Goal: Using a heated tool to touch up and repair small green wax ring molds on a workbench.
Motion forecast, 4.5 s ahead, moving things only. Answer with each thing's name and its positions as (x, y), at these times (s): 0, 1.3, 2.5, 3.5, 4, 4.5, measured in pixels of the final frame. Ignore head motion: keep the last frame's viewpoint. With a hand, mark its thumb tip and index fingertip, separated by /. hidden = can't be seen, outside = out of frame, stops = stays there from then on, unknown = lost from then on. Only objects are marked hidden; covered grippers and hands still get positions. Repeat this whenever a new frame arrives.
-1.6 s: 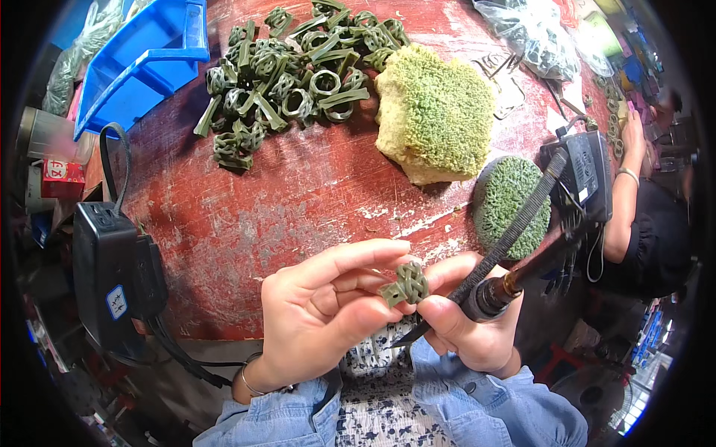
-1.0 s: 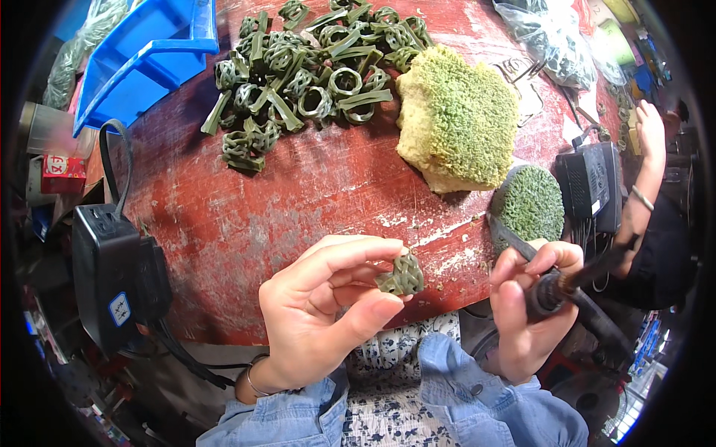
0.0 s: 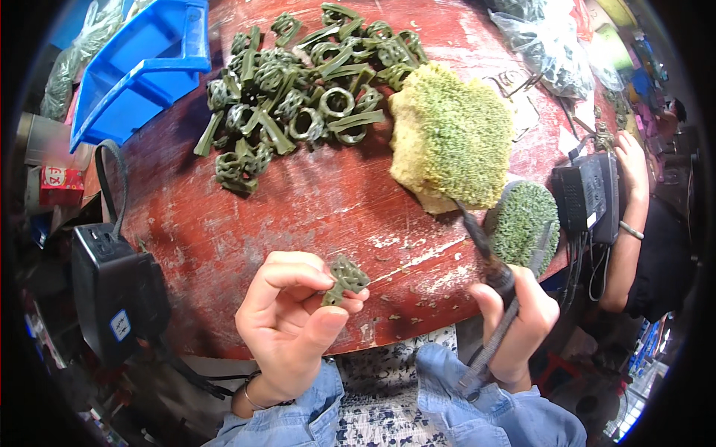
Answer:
soldering iron wax pen: (490, 259) (422, 313) (428, 311) (435, 312) (424, 315) (424, 313)
flat metal file with blade tip: (507, 318) (471, 334) stops
left hand: (348, 312)/(325, 278) (369, 318)/(333, 280) (371, 317)/(332, 279) (363, 317)/(329, 281) (339, 305)/(322, 277) (348, 309)/(324, 277)
right hand: (462, 289)/(499, 272) (406, 343)/(449, 311) (411, 341)/(451, 308) stops

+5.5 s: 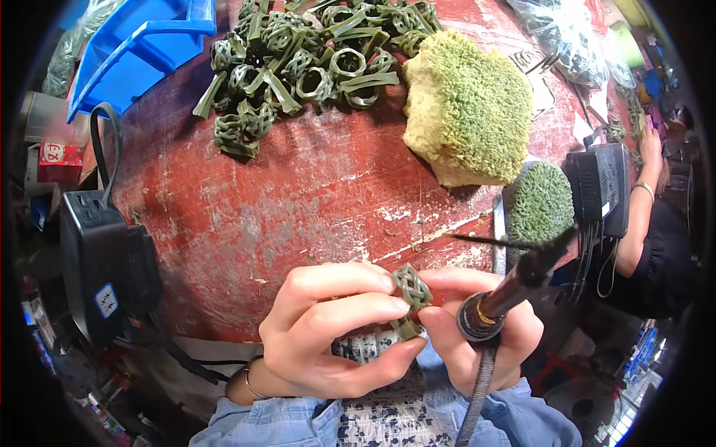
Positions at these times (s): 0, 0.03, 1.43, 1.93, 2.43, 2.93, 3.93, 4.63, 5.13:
green wax lattice ring mold: (411, 291) (411, 292) (421, 302) (412, 288) (371, 261) (365, 258) (367, 259) (373, 258) (367, 261)
soldering iron wax pen: (509, 293) (510, 294) (514, 318) (513, 318) (453, 310) (445, 308) (447, 311) (510, 297) (528, 256)
flat metal file with blade tip: (491, 339) (491, 340) (491, 334) (495, 337) (490, 331) (488, 329) (488, 331) (519, 331) (535, 316)
left hand: (415, 332)/(395, 297) (416, 333)/(399, 299) (391, 318)/(385, 290) (386, 304)/(383, 285) (359, 288)/(349, 271) (353, 287)/(348, 268) (353, 283)/(345, 268) (359, 282)/(346, 266) (353, 282)/(337, 264)
right hand: (417, 325)/(436, 271) (416, 327)/(435, 274) (415, 343)/(430, 297) (421, 338)/(447, 277) (424, 335)/(460, 304) (422, 336)/(459, 303) (419, 337)/(456, 305) (463, 321)/(492, 286) (489, 288)/(517, 270)

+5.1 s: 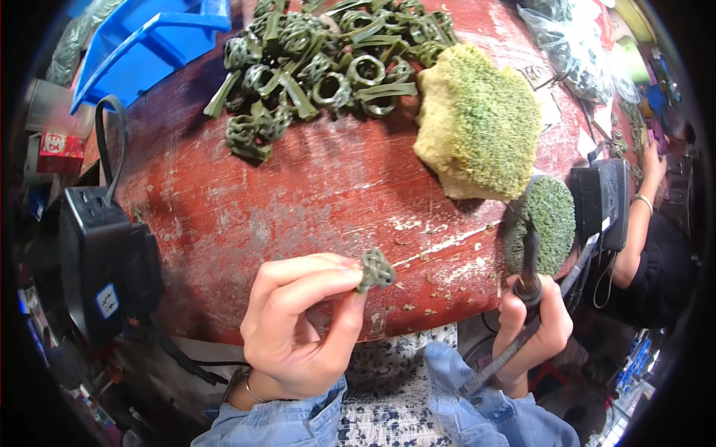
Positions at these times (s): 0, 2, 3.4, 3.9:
green wax lattice ring mold: (376, 269) (371, 266) (393, 294) (410, 300)
soldering iron wax pen: (529, 266) (454, 312) (569, 340) (576, 298)
flat metal file with blade tip: (535, 324) (491, 337) (542, 337) (542, 304)
left hand: (361, 289)/(347, 272) (360, 289)/(352, 277) (367, 312)/(350, 275) (384, 295)/(400, 260)
right hand: (491, 297)/(518, 280) (426, 338)/(465, 308) (568, 384)/(499, 372) (519, 295)/(499, 279)

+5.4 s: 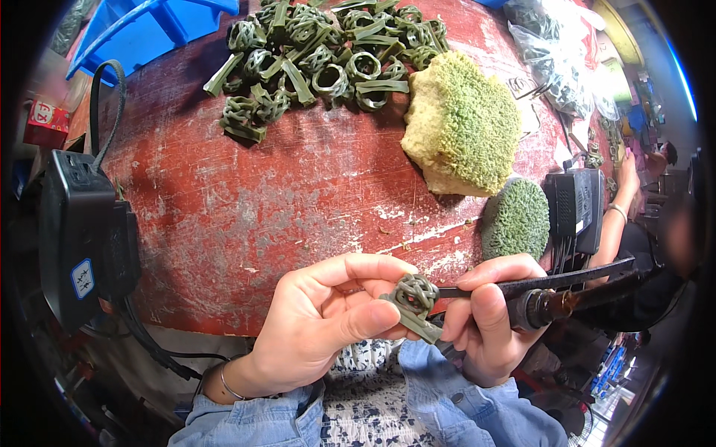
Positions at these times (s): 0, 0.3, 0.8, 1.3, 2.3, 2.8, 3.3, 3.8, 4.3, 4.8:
green wax lattice ring mold: (415, 299) (415, 301) (420, 306) (419, 302) (422, 298) (423, 306) (424, 309) (424, 312) (423, 319) (423, 318)
soldering iron wax pen: (566, 303) (563, 318) (564, 299) (557, 271) (542, 338) (551, 327) (562, 296) (550, 323) (545, 328) (551, 306)
flat metal file with blade tip: (537, 284) (543, 292) (542, 282) (531, 271) (529, 313) (530, 309) (530, 281) (532, 300) (531, 308) (524, 287)
left hand: (398, 303)/(403, 263) (401, 304)/(406, 264) (412, 309)/(412, 271) (391, 313)/(406, 268) (396, 294)/(410, 267) (395, 296)/(417, 275) (400, 298)/(419, 275) (403, 298)/(418, 278) (401, 305)/(419, 286) (399, 309)/(419, 286)
right hand: (483, 289)/(470, 278) (478, 297)/(470, 278) (481, 289)/(469, 277) (500, 278)/(478, 272) (478, 307)/(469, 293) (476, 311)/(463, 310) (517, 292)/(498, 284) (486, 307)/(465, 298) (472, 327)/(457, 319) (498, 305)/(486, 296)

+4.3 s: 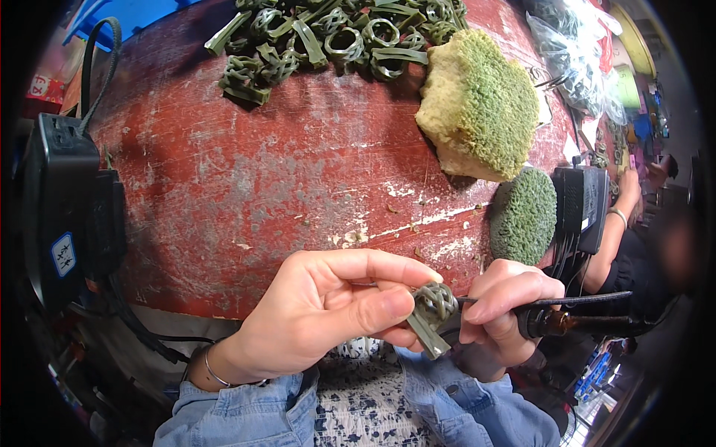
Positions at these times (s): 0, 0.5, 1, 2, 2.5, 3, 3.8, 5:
green wax lattice ring mold: (434, 308) (434, 308) (435, 305) (431, 282) (425, 277) (423, 265) (435, 322) (434, 316)
soldering iron wax pen: (562, 324) (565, 301) (583, 323) (584, 347) (572, 352) (567, 358) (580, 285) (554, 311)
flat metal file with blade tip: (548, 302) (539, 280) (556, 296) (562, 303) (564, 300) (572, 302) (556, 257) (536, 291)
left hand: (414, 292)/(429, 271) (411, 296)/(428, 272) (411, 314)/(426, 263) (401, 292)/(403, 263) (402, 290)/(399, 261) (397, 282)/(393, 251) (409, 324)/(418, 295) (436, 318)/(423, 294)
right hand: (487, 319)/(470, 310) (511, 297)/(498, 286) (552, 302)/(518, 288) (502, 307)/(497, 283) (484, 304)/(481, 274) (471, 291)/(481, 255) (507, 257)/(485, 239) (523, 298)/(485, 288)

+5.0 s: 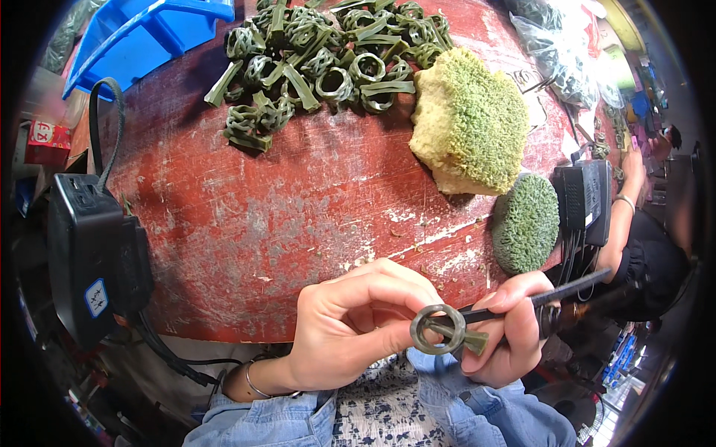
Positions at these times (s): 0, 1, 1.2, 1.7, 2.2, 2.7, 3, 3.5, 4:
green wax lattice ring mold: (440, 330) (407, 275) (404, 270) (386, 259) (374, 257) stops
soldering iron wax pen: (555, 317) (523, 274) (512, 280) (454, 301) (438, 300) stops
flat metal file with blade tip: (537, 299) (538, 299) (529, 304) (486, 322) stops
left hand: (441, 332)/(430, 310) (384, 296)/(381, 273) (377, 289)/(381, 266) (362, 282)/(369, 260) (355, 280)/(360, 259) unknown
right hand: (524, 308)/(490, 300) (471, 307)/(510, 272) (464, 324)/(501, 265) (430, 336)/(459, 302) (422, 332)/(457, 300) stops

